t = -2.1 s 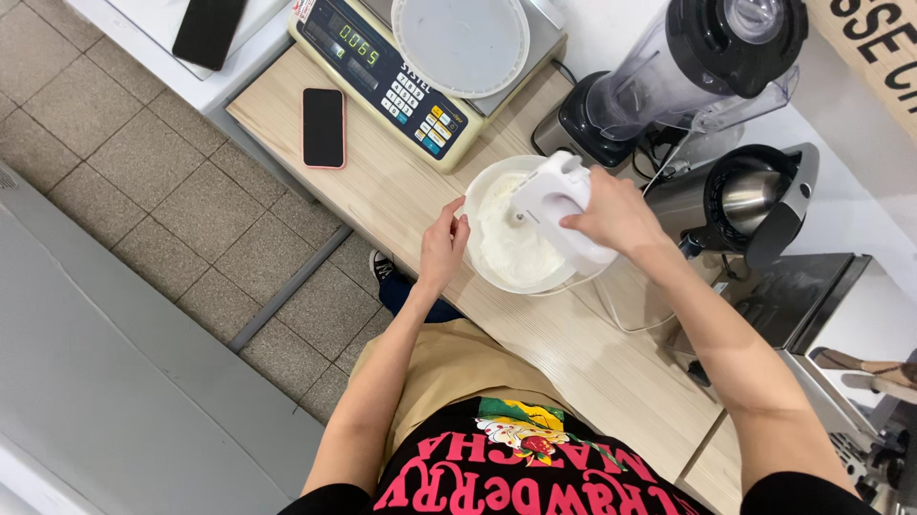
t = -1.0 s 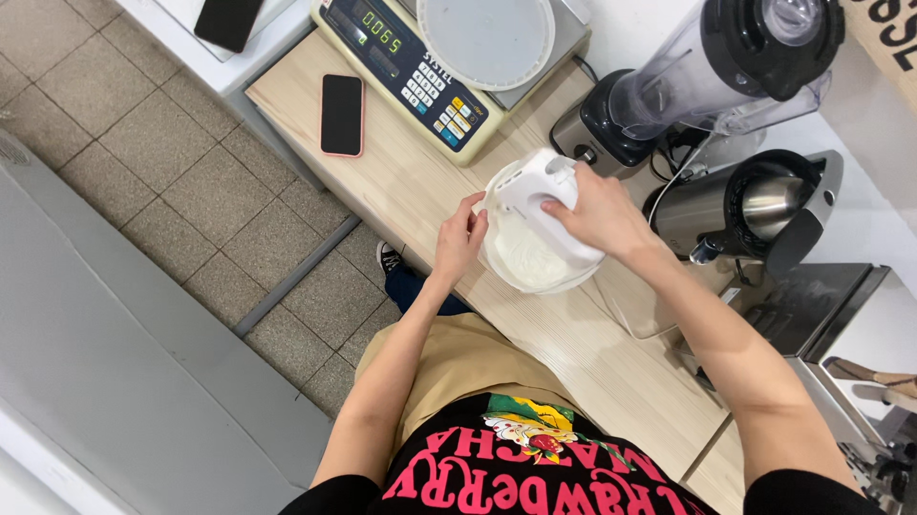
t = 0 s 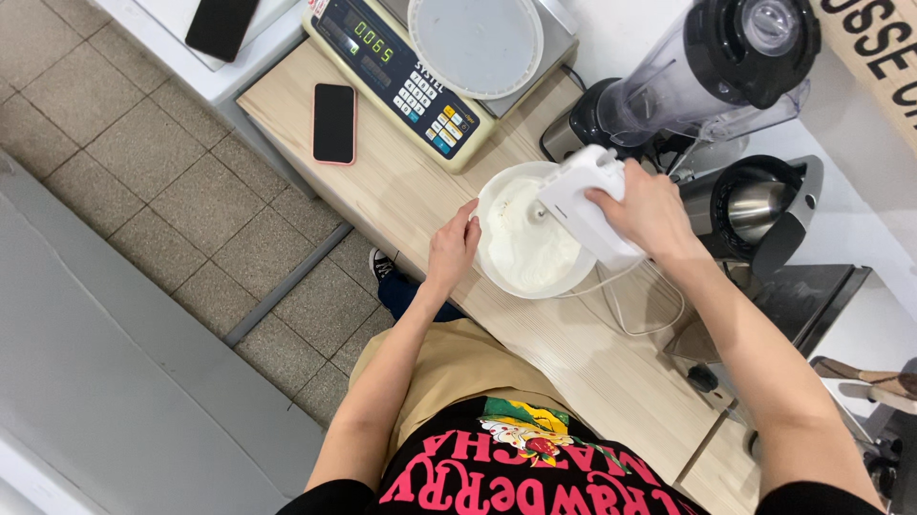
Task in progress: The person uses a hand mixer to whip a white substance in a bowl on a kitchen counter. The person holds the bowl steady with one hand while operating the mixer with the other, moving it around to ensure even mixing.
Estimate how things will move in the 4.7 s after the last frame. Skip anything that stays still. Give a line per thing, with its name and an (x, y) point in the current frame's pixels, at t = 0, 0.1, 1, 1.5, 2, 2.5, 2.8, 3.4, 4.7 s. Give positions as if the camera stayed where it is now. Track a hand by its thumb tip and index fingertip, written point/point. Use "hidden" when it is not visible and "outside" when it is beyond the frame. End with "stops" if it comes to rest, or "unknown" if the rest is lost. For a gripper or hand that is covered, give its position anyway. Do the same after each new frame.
white electric hand mixer: (592, 205) (569, 194) (608, 236) (528, 222) (592, 273) (549, 216) (552, 259) (564, 222) (516, 225)
left hand: (475, 222)/(478, 204) (475, 221)/(478, 203) (473, 223)/(476, 205) (473, 222)/(476, 204) (475, 225)/(479, 208) (476, 225)/(479, 208) (476, 226)/(478, 209) (478, 226)/(477, 210) (467, 239)/(464, 222)
right hand: (587, 189)/(620, 178) (565, 181)/(597, 168) (617, 230)/(644, 215) (535, 219)/(551, 200) (610, 281)/(619, 260) (565, 216)/(572, 194) (569, 249)/(569, 238) (587, 215)/(587, 194) (546, 222)/(543, 197)

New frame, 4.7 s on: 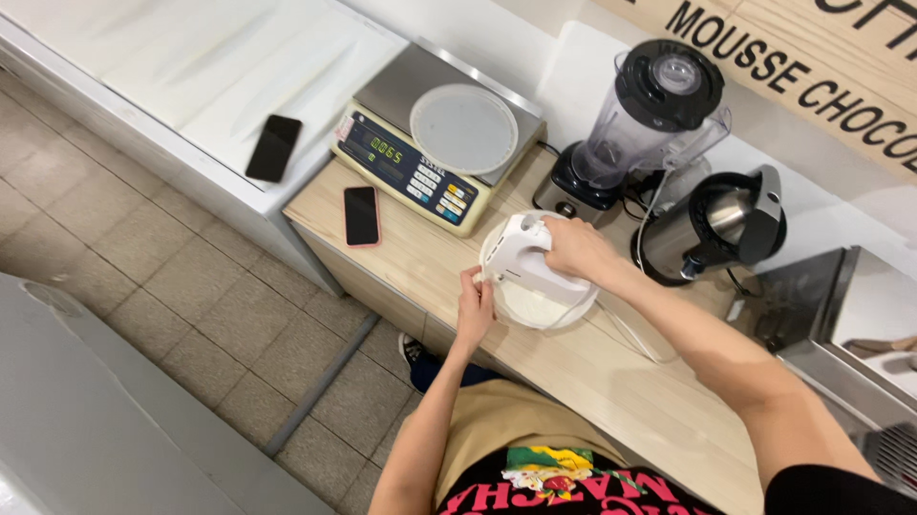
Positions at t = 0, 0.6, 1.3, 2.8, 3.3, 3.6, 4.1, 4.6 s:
white electric hand mixer: (527, 260) (568, 257) (563, 282) (565, 243) (564, 269) (589, 268) (542, 248) (585, 273)
right hand: (551, 252)/(545, 234) (587, 248)/(587, 233) (580, 273)/(578, 260) (581, 237)/(571, 220) (580, 266)/(575, 250) (610, 262)/(605, 246) (559, 250)/(557, 231) (604, 269)/(598, 246)

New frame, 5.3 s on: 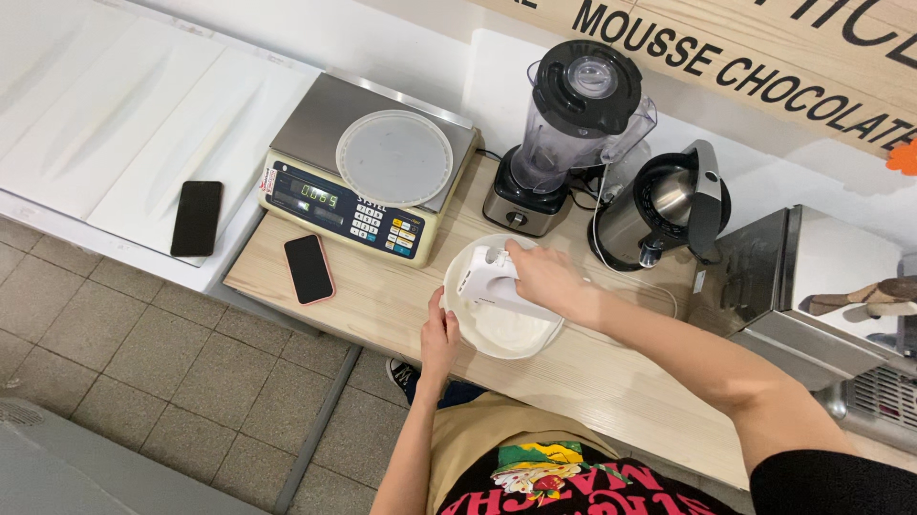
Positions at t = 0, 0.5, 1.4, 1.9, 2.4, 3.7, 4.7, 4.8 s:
white electric hand mixer: (500, 283) (529, 293) (524, 296) (509, 297) (512, 285) (514, 293) (512, 280) (520, 282)
right hand: (521, 279)/(513, 254) (545, 288)/(537, 267) (544, 297)/(535, 274) (529, 292)/(521, 274) (534, 283)/(526, 266) (536, 295)/(530, 277) (534, 277)/(529, 260) (541, 278)/(538, 262)

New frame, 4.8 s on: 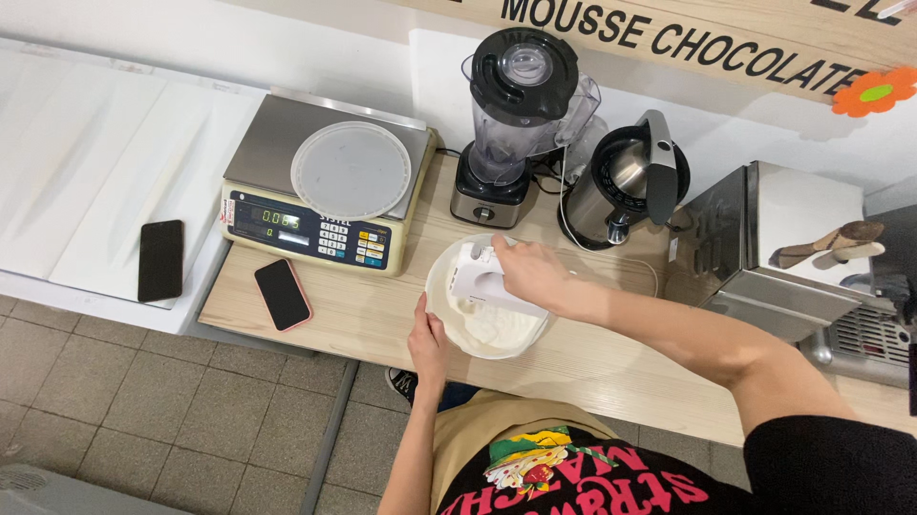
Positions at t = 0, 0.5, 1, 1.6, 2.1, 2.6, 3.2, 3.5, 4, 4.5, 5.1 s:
white electric hand mixer: (490, 278) (480, 297) (482, 272) (479, 299) (492, 279) (491, 300) (504, 262) (479, 280) (560, 296) (473, 273) (553, 277)
left hand: (430, 316)/(424, 294) (430, 315)/(424, 294) (431, 317)/(425, 294) (429, 316)/(423, 293) (431, 317)/(424, 295) (430, 315)/(424, 293) (433, 315)/(428, 296) (433, 315)/(428, 296) (438, 318)/(430, 298) (438, 324)/(424, 303) (445, 332)/(430, 312)
right hand: (510, 271)/(505, 255) (489, 314)/(483, 272) (493, 291)/(490, 249) (494, 316)/(479, 273) (504, 293)/(495, 255) (497, 319)/(487, 277) (508, 277)/(519, 243) (479, 290)/(488, 261) (552, 307)/(563, 273) (474, 281)/(485, 251) (549, 293)/(561, 255)

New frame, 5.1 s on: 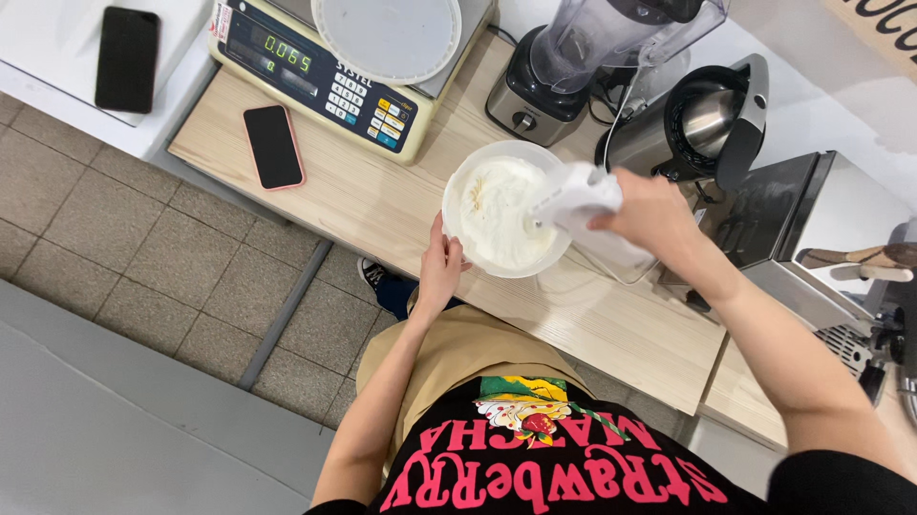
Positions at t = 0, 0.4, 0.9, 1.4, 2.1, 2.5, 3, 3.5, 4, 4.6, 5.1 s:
white electric hand mixer: (589, 212) (497, 205) (522, 193) (497, 207) (500, 188) (501, 232) (513, 172) (545, 222) (480, 175) (516, 177) (503, 212)
left hand: (455, 238)/(442, 212) (442, 242)/(427, 220) (436, 252)/(419, 230) (435, 249)/(415, 230) (437, 250)/(415, 226) (431, 250)/(413, 227) (434, 250)/(417, 219) (430, 249)/(405, 219) (426, 247)/(403, 214) stops
right hand: (580, 227)/(605, 190) (495, 222)/(513, 176) (519, 208)/(538, 162) (478, 207)/(507, 178) (487, 185)/(517, 159) (489, 257)/(514, 221) (507, 192)/(531, 157) (540, 239)/(548, 199) (482, 203)/(495, 166) (515, 195)/(535, 160) (507, 226)/(514, 187)

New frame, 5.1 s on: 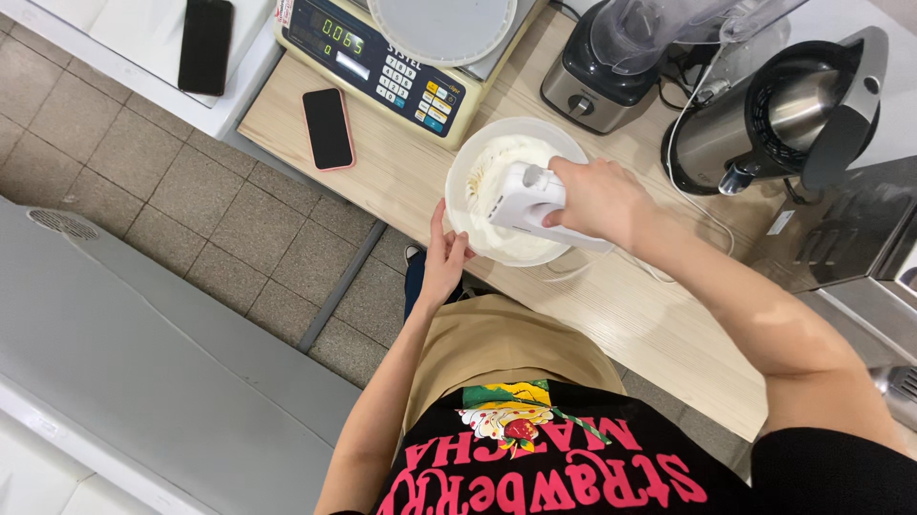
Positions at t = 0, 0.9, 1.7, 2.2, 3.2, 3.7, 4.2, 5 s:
white electric hand mixer: (542, 206) (517, 161) (589, 161) (522, 206) (511, 189) (589, 191) (527, 210) (503, 189)
right hand: (544, 222)/(556, 181) (513, 171)/(532, 149) (586, 175)/(609, 136) (530, 227)/(543, 183) (511, 208)/(522, 168) (583, 202)/(602, 162) (531, 232)/(536, 191) (511, 203)/(518, 167)

